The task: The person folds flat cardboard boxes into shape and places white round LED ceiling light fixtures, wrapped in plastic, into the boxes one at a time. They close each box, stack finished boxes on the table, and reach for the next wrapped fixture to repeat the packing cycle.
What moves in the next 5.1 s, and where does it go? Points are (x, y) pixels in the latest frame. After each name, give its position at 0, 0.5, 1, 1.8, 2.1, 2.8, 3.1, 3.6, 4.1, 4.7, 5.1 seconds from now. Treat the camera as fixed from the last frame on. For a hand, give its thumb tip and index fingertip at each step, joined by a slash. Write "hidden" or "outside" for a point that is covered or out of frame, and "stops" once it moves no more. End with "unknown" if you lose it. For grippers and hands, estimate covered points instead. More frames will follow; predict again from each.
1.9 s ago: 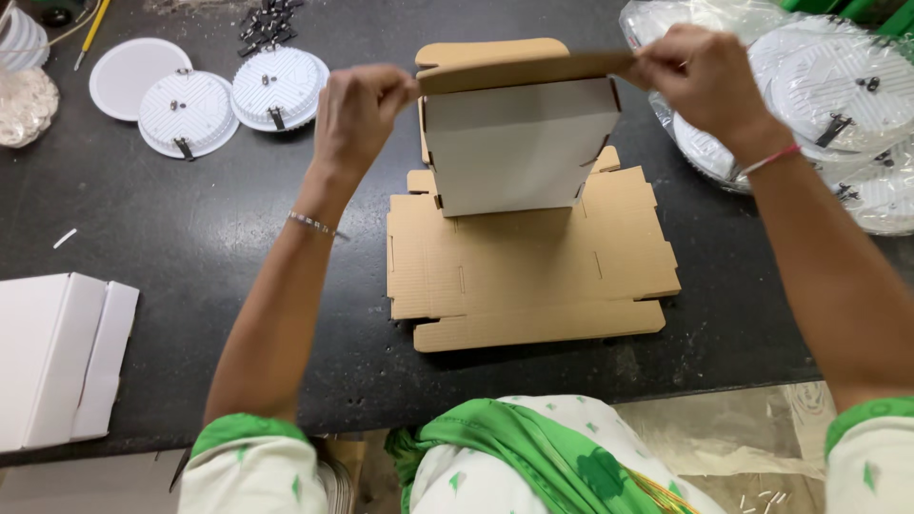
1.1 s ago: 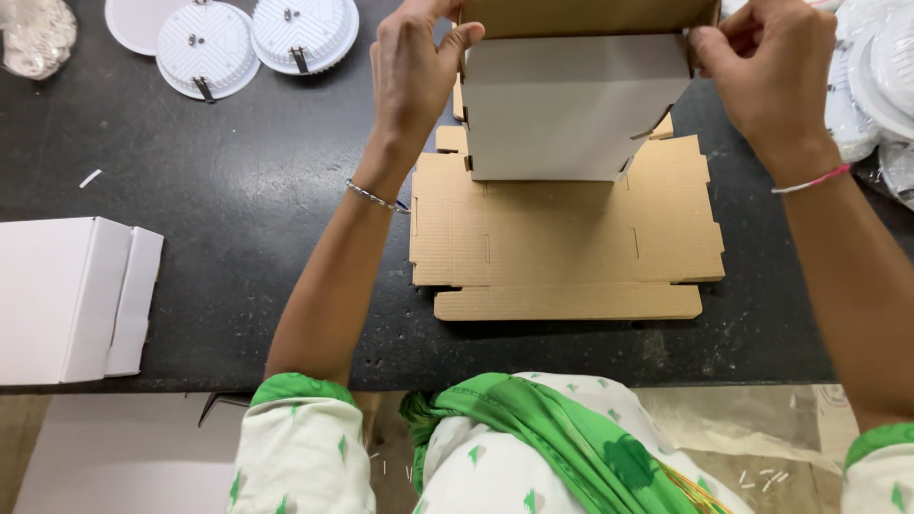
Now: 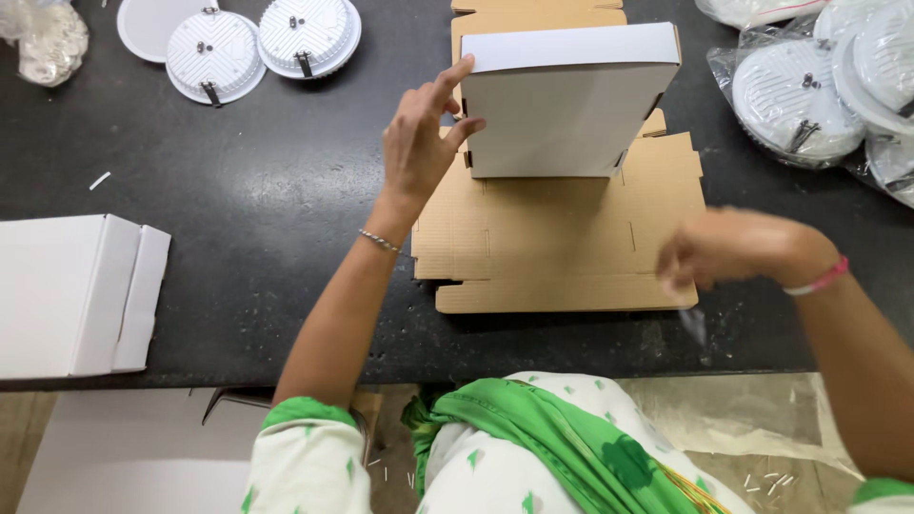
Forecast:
white cardboard box with brown inside: (564, 103) (562, 107) (587, 193) (439, 304) (311, 284) (78, 246) (62, 261) (29, 279) stops
left hand: (475, 122)/(466, 60) (446, 168)/(468, 73) (433, 284)/(477, 221) (308, 322)/(328, 325) (185, 430)/(177, 423) (126, 299)/(34, 271) (121, 281)/(23, 264) (106, 286)/(2, 273) (360, 267)/(323, 244) (426, 238)/(408, 220) (418, 240)/(407, 224)
right hand: (666, 260)/(668, 260) (616, 159)/(623, 177) (700, 192)/(645, 207) (480, 306)/(458, 277) (331, 295)/(323, 286) (317, 286)/(318, 289) (386, 313)/(381, 319) (382, 344)/(374, 343) (436, 254)/(452, 128) (555, 210)/(578, 171) (453, 197)/(476, 114)

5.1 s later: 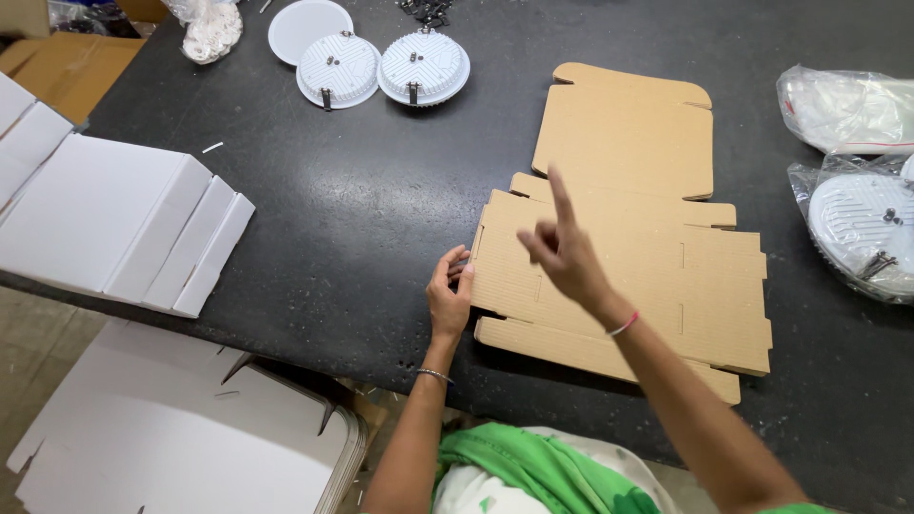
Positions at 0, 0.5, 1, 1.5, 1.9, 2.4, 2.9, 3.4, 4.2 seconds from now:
white cardboard box with brown inside: (621, 250) (621, 250) (611, 274) (624, 267) (611, 271) (609, 268) (618, 261) (609, 262) (612, 280)
left hand: (469, 264)/(461, 247) (463, 263)/(457, 248) (476, 289)/(460, 269) (475, 287)/(463, 262) (514, 311)/(510, 277) (617, 349)/(598, 296) (565, 194)/(557, 199) (589, 235)/(581, 207) (459, 218)/(474, 222)
right hand: (517, 230)/(557, 162) (713, 276)/(733, 256) (754, 349)/(776, 337) (798, 366)/(806, 338) (725, 370)/(726, 350) (591, 336)/(626, 304) (698, 210)/(693, 218) (638, 244)/(665, 222) (790, 298)/(737, 300)

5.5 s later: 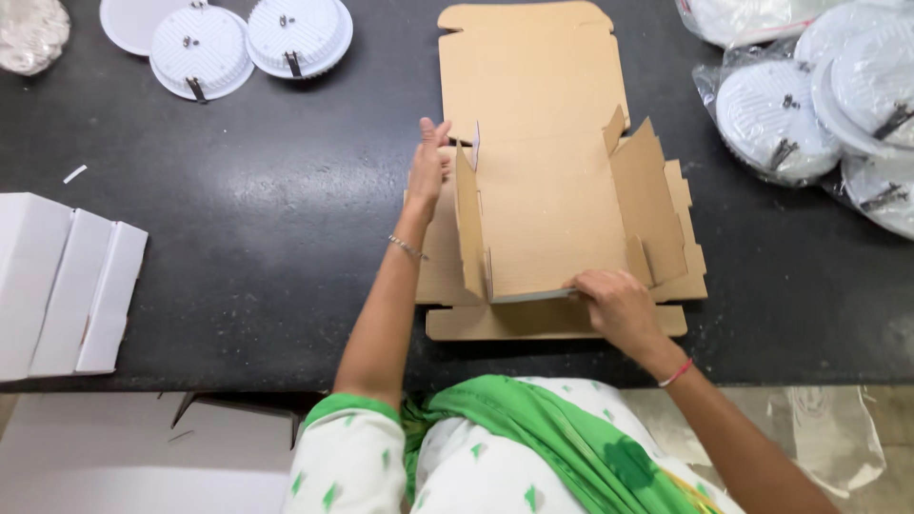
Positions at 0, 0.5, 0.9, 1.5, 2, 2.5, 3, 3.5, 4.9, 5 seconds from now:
white cardboard box with brown inside: (550, 193) (554, 203) (558, 199) (564, 207) (587, 183) (604, 188) (592, 209) (605, 221) (546, 203) (541, 199)
left hand: (425, 114)/(451, 116) (439, 131)/(475, 149) (476, 172)/(460, 148) (493, 187)/(473, 163) (515, 252)/(493, 241) (563, 265)/(553, 253) (504, 242)/(510, 246) (508, 253)/(509, 216) (524, 302)/(528, 296) (502, 290)/(511, 289)
right hand: (581, 294)/(570, 290) (577, 296)/(567, 293) (576, 304)/(540, 281) (555, 315)/(554, 290) (572, 279)/(568, 255) (577, 278)/(590, 269) (539, 308)/(543, 294) (525, 247)/(523, 226) (641, 233)/(619, 217) (636, 248)/(612, 242)

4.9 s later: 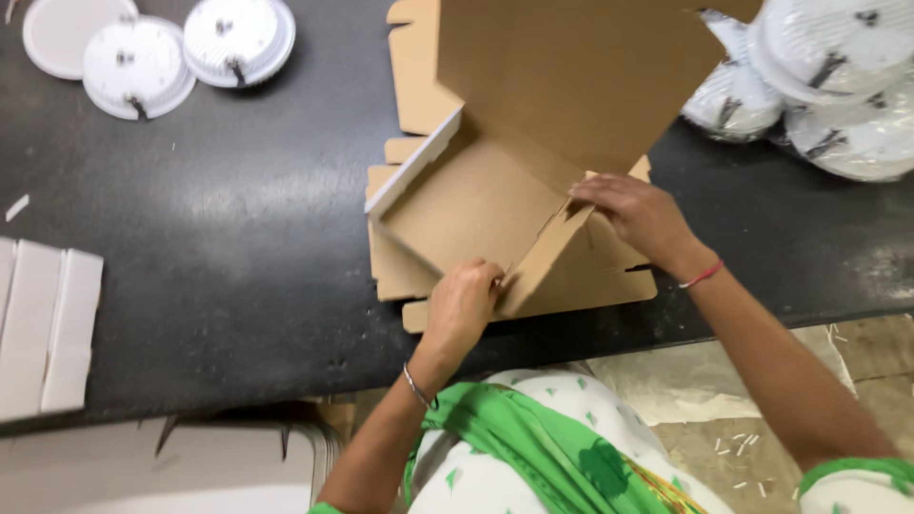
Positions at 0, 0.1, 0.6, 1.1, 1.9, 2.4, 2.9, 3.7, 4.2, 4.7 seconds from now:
white cardboard box with brown inside: (507, 186) (500, 182) (509, 173) (506, 171) (496, 178) (489, 179) (471, 171) (482, 168) (519, 185) (520, 181)
plastic-wrapped round white LED fixture: (843, 39) (843, 39) (843, 39) (843, 39) (843, 39) (843, 39) (843, 39) (792, 41) (525, 188) (517, 217)
left hand: (494, 286)/(497, 279) (472, 276)/(481, 275) (500, 280)/(467, 290) (476, 266)/(474, 258) (511, 271)/(495, 267) (551, 274)/(525, 254) (512, 270)/(522, 252) (434, 242)/(395, 212) (448, 232)/(437, 207) (269, 151)/(298, 136)
right hand: (599, 205)/(577, 192) (597, 221)/(573, 217) (586, 230)/(567, 228) (561, 228)/(536, 226) (531, 265)/(527, 238) (561, 235)/(544, 212) (763, 48)/(785, 39) (772, 96)/(794, 65) (582, 243)/(576, 188) (773, 80)/(705, 96)

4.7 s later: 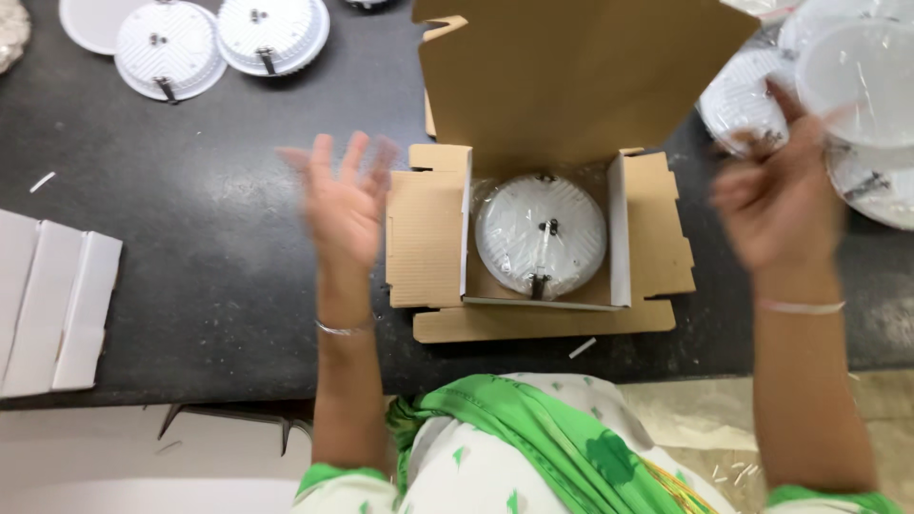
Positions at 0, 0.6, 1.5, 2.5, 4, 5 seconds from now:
white cardboard box with brown inside: (546, 200) (547, 195) (543, 233) (558, 102) (536, 151) (472, 276)
left hand: (298, 154)/(325, 137) (479, 90)/(452, 54) (474, 312)/(473, 253) (470, 2)/outside (425, 182)/(437, 169) (337, 283)/(356, 282)
right hand: (822, 124)/(747, 133) (646, 116)/(679, 83) (609, 317)/(614, 255) (698, 17)/(700, 16) (696, 174)/(643, 185) (575, 257)/(549, 262)

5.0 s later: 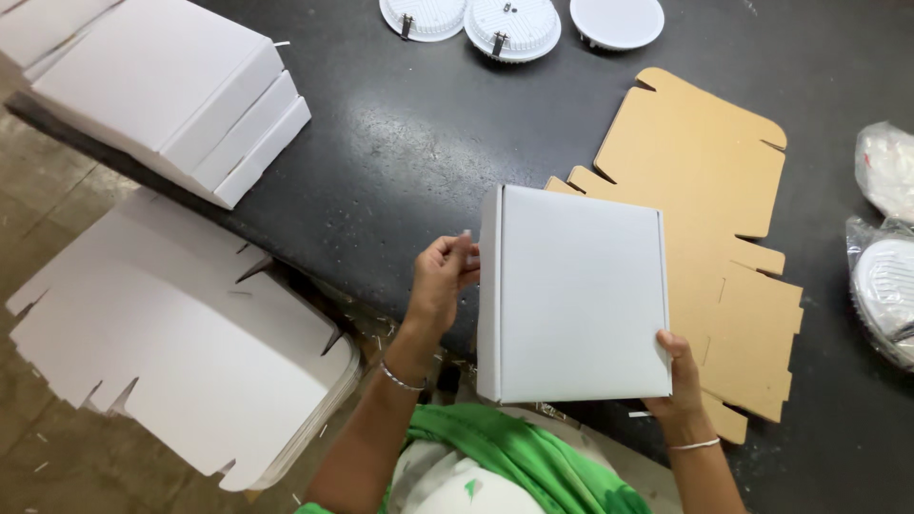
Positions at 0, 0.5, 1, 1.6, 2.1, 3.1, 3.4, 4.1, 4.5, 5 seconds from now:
white cardboard box with brown inside: (574, 296) (535, 267) (335, 129) (124, 48) (133, 41) (161, 48) hidden hidden hidden hidden
small white cardboard scrap strip: (640, 414) (640, 414) (640, 414) (640, 414) (640, 414) (640, 414) (640, 414) (640, 414) (667, 432) hidden
left hand: (465, 236)/(475, 246) (437, 290)/(436, 286) (341, 372)/(348, 358) (223, 127)/(112, 76) (215, 120)/(128, 79) (215, 142)/(138, 123) (480, 250)/(467, 219) (646, 496)/(649, 488) (644, 481)/(654, 455) (525, 273)/(493, 237)
right hand: (666, 332)/(634, 325) (616, 307)/(589, 292) (433, 194)/(429, 168) (344, 164)/(338, 169) (432, 245)/(421, 249) (538, 367)/(555, 371) (713, 350)/(730, 344) (760, 462)/(763, 499) (739, 446)/(739, 482) (757, 389)/(781, 386)

